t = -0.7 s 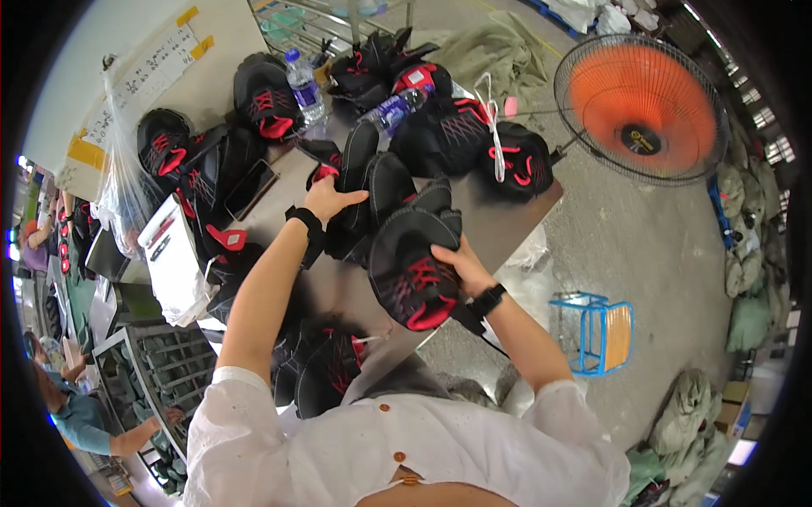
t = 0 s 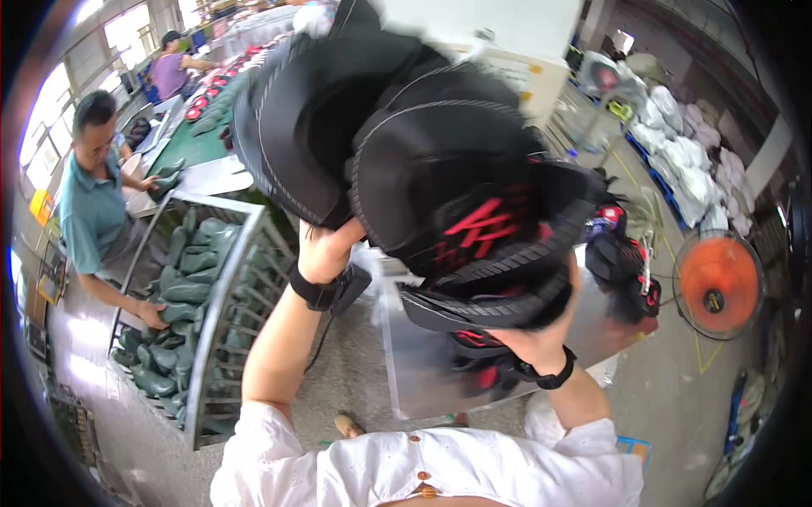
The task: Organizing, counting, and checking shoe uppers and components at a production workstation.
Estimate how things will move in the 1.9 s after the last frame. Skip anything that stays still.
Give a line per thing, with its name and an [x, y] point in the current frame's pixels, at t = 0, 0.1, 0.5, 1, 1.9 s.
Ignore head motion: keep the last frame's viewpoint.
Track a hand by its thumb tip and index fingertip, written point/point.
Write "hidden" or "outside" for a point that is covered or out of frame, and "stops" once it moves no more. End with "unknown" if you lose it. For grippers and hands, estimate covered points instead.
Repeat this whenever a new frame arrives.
stack of black shoe uppers with red laces: [425, 177] [303, 228] [218, 237] [252, 57] [295, 61]
left hand: [359, 213]/[370, 199] [270, 258]/[268, 235] [203, 258]/[203, 242] [238, 78]/[231, 67] [304, 95]/[305, 84]
right hand: [483, 325]/[554, 252] [369, 334]/[418, 241] [262, 293]/[280, 222] [285, 104]/[313, 63] [305, 91]/[309, 76]

